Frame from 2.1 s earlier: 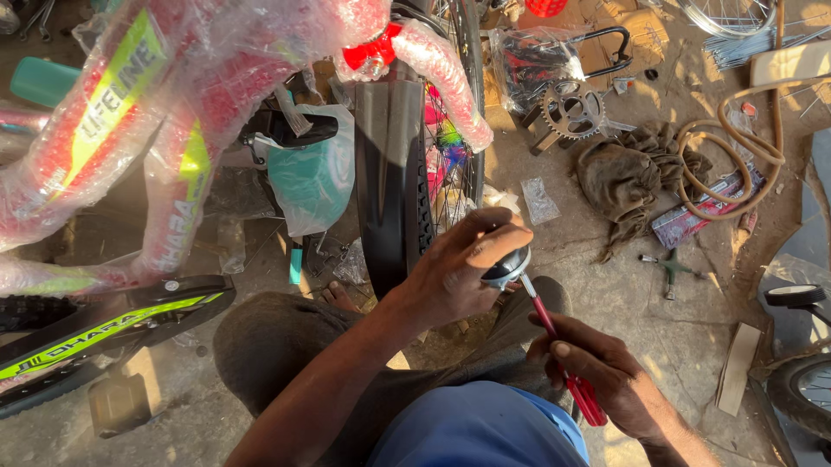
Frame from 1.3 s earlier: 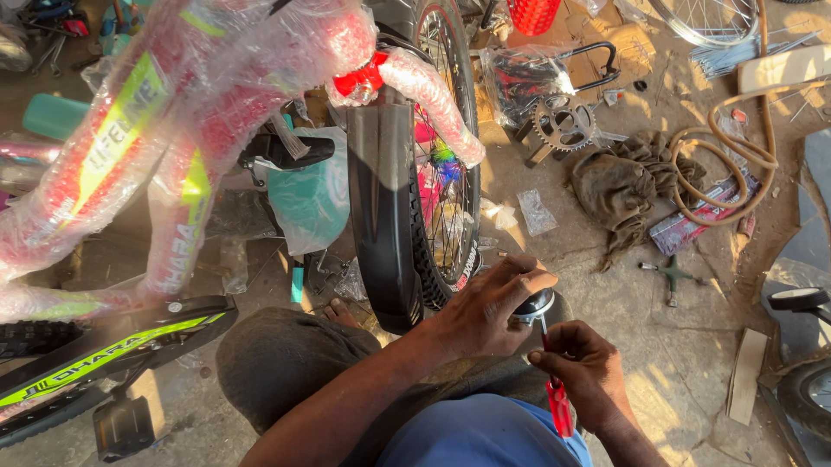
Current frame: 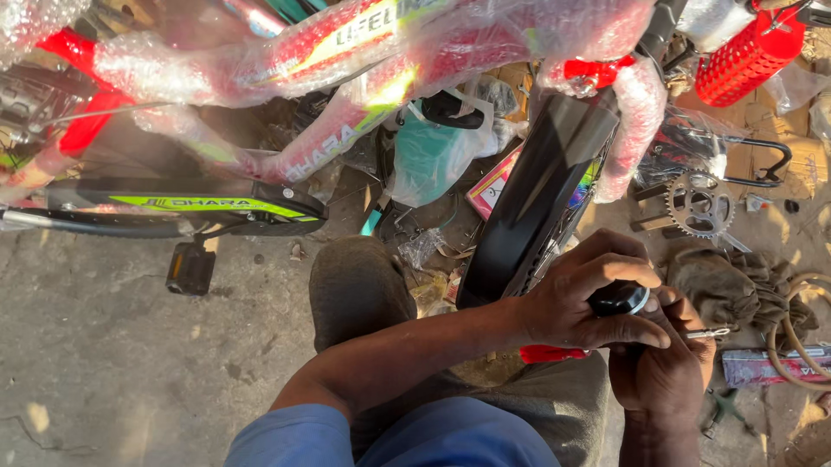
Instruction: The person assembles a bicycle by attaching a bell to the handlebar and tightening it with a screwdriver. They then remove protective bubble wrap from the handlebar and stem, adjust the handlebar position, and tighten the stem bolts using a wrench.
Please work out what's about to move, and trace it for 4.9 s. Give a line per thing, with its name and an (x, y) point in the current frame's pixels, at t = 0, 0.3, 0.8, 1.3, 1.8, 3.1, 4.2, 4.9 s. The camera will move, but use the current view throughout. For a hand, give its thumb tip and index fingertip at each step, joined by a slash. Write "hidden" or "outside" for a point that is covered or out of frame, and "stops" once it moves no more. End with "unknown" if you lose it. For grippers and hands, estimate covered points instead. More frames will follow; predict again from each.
black and silver bicycle bell: (621, 298) (620, 292) (610, 282) (615, 284) (618, 292) (625, 283) (622, 294) (624, 294)
red-handled screwdriver: (571, 350) (573, 355) (578, 340) (584, 343) (581, 350) hidden (629, 335) (621, 334)
left hand: (657, 349)/(654, 280) (643, 327)/(645, 265) (610, 275)/(638, 250) (618, 278)/(643, 258) (624, 285)/(646, 263) (650, 282)/(640, 278) (643, 267)/(623, 289) (644, 275)/(618, 289)
right hand: (661, 300)/(650, 293) (659, 291)/(644, 291) (639, 297)/(630, 293) (640, 308)/(642, 299) (642, 304)/(639, 299) (655, 317)/(665, 316) (647, 304)/(653, 301) (652, 306)/(658, 303)

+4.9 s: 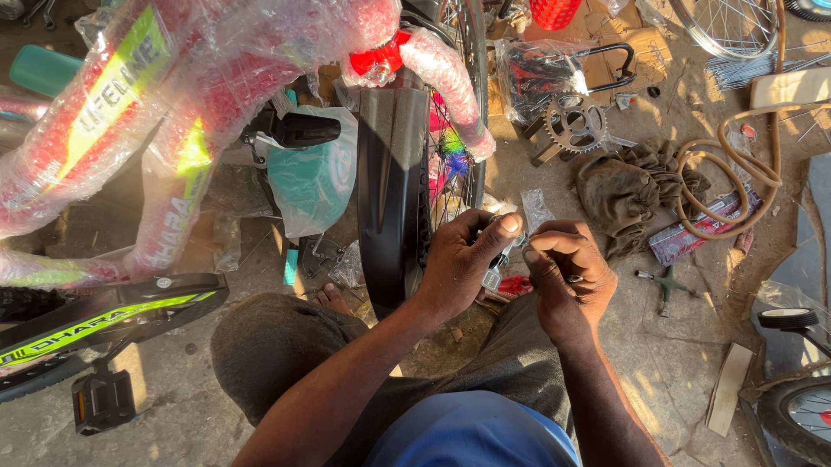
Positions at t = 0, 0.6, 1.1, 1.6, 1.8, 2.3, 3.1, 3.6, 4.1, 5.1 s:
black and silver bicycle bell: (506, 246) (509, 239) (513, 221) (464, 200) (477, 202) (501, 177) outside hidden hidden hidden
red-handled screwdriver: (518, 284) (517, 285) (524, 282) (490, 270) (484, 291) (460, 284) outside hidden hidden hidden
red bubble-wrapped Lifeline bicycle: (210, 110) (210, 110) (210, 110) (210, 110) (210, 110) (206, 92) (196, 45) outside hidden hidden
left hand: (508, 226)/(506, 242) (508, 228)/(509, 231) (505, 237)/(510, 199) (492, 249)/(453, 134) (500, 261)/(477, 145) unknown
right hand: (532, 248)/(537, 243) (534, 246)/(533, 242) (543, 236)/(542, 233) (525, 188)/(517, 168) (529, 215)/(513, 180) (559, 171)/(521, 160) outside unknown

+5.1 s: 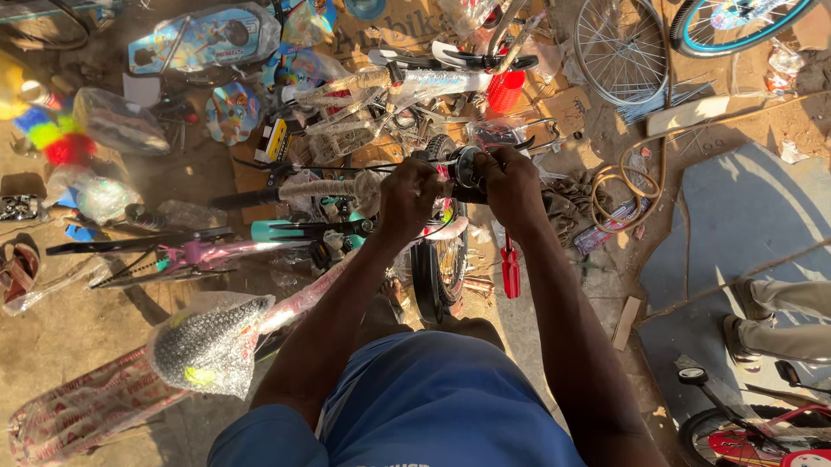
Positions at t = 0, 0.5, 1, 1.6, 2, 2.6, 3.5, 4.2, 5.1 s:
black and silver bicycle bell: (469, 166) (476, 164) (474, 162) (473, 159) (473, 159) (479, 158) (472, 162) (474, 155) (481, 139)
red-handled screwdriver: (509, 263) (497, 264) (493, 259) (499, 251) (495, 252) (491, 256) (499, 258) (488, 251) (485, 234)
red bubble-wrapped Lifeline bicycle: (340, 270) (303, 262) (319, 256) (334, 243) (309, 254) (347, 245) (330, 260) (332, 265) (317, 274)
scrap of clear plastic wrap: (439, 182) (438, 182) (444, 179) outside hidden hidden hidden hidden hidden
left hand: (433, 174)/(431, 168) (438, 179)/(431, 167) (436, 162)/(437, 168) (87, 15)/(109, 4) (394, 181)/(400, 160) (421, 212)/(427, 191) (448, 171)/(451, 173) (449, 190)/(445, 187) (378, 175)/(376, 166)
right hand: (484, 153)/(482, 164) (487, 145)/(488, 158) (485, 149)/(485, 164) (483, 150)/(484, 167) (484, 150)/(485, 165) (491, 144)/(491, 156) (481, 152)/(485, 162) (492, 141)/(487, 153) (493, 131)/(488, 144)

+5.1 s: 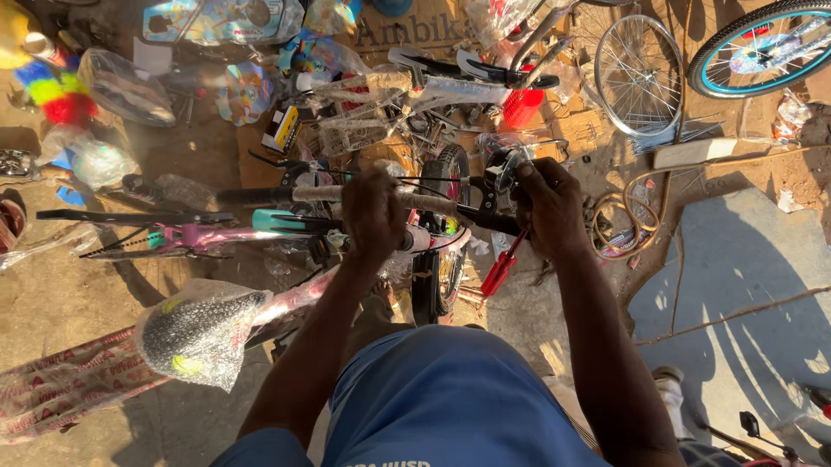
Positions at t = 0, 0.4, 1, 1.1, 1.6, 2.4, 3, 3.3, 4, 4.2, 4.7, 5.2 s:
black and silver bicycle bell: (510, 169) (503, 172) (505, 167) (503, 171) (502, 169) (498, 171) (494, 168) (496, 171) (496, 170) (494, 172) (492, 178) (481, 195)
red-handled screwdriver: (503, 265) (504, 268) (505, 264) (505, 268) (505, 266) (506, 269) (509, 269) (507, 271) (509, 270) (509, 271) (510, 274) (522, 284)
red bubble-wrapped Lifeline bicycle: (325, 283) (343, 272) (352, 269) (356, 271) (360, 267) (350, 273) (355, 267) (346, 272) (358, 267) (347, 273) (356, 273) (358, 289)
left hand: (399, 189)/(399, 181) (464, 211)/(465, 208) (446, 226)/(452, 245) (455, 217)/(472, 241) (455, 215)/(457, 232) (450, 216)/(437, 218) (336, 193)/(332, 188) (460, 221)/(457, 200) (345, 190)/(342, 172) (429, 226)/(432, 219) (449, 196)/(450, 200) (442, 222)/(436, 222)
right hand: (525, 163)/(517, 175) (523, 164)/(517, 176) (523, 164)/(517, 176) (523, 165)/(517, 177) (518, 164)/(513, 174) (514, 164)/(512, 174) (510, 164)/(509, 173) (510, 166)/(508, 175) (508, 167)/(506, 175) (508, 167)/(507, 176) (504, 174)/(504, 182) (502, 192)/(498, 200)

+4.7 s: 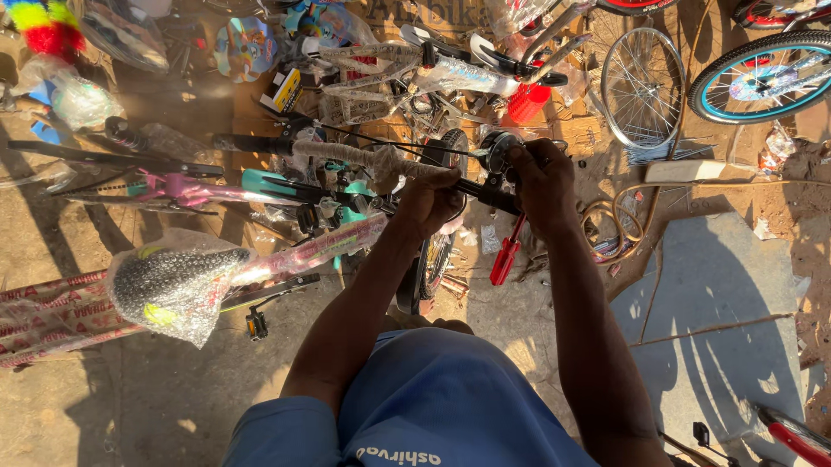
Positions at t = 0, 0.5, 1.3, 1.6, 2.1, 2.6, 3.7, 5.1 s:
black and silver bicycle bell: (500, 152) (488, 168) (446, 165) (460, 167) (457, 169) (463, 173) (462, 172) (463, 182)
red-handled screwdriver: (506, 252) (517, 262) (493, 310) (475, 267) (444, 252) (442, 252) (424, 287) (418, 280)
red bubble-wrapped Lifeline bicycle: (348, 237) (350, 252) (396, 235) (396, 235) (396, 235) (396, 235) (396, 235) (390, 249)
left hand: (452, 170)/(452, 176) (443, 194)/(436, 194) (462, 192)/(452, 140) (475, 190)/(469, 145) (475, 190)/(463, 153) (480, 179)/(469, 155) (482, 173)/(469, 176) (492, 174)/(472, 178)
right hand: (513, 148)/(511, 158) (509, 166)/(504, 174) (481, 234)/(476, 241) (495, 199)/(490, 200) (465, 194)/(469, 197) (459, 197)/(466, 195) (465, 214)/(456, 212) (465, 219)/(461, 211)

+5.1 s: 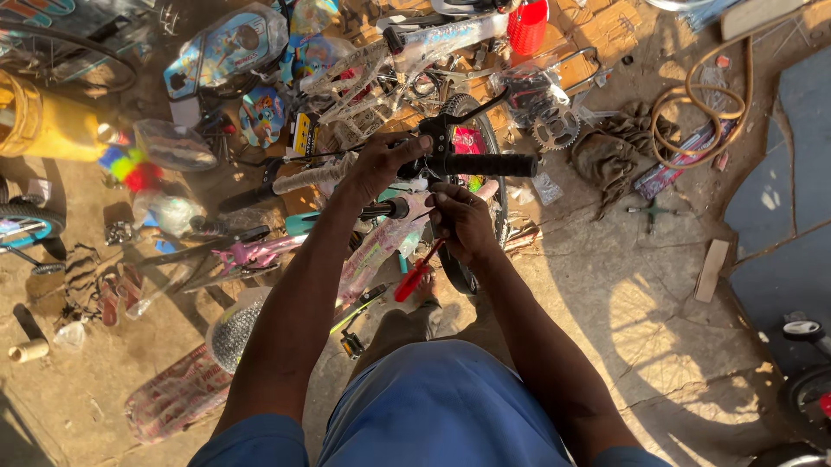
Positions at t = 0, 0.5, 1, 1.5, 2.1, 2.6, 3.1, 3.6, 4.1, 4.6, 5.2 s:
red-handled screwdriver: (418, 271) (356, 241) (360, 233) (365, 229) (364, 235) (361, 235) (359, 232) (361, 234) (362, 230) (364, 235) (368, 238)
red bubble-wrapped Lifeline bicycle: (374, 253) (369, 273) (363, 278) (359, 280) (358, 276) (361, 276) (359, 273) (359, 273) (360, 271) (362, 266) (356, 265)
left hand: (424, 144)/(426, 152) (422, 139)/(426, 149) (421, 139)/(409, 135) (402, 143)/(408, 136) (403, 133)/(413, 130) (409, 136)/(417, 132) stops
right hand: (442, 193)/(436, 187) (423, 172)/(422, 176) (420, 177)/(419, 175) (418, 183)/(416, 179) (420, 179)/(416, 181) (421, 172)/(415, 176) stops

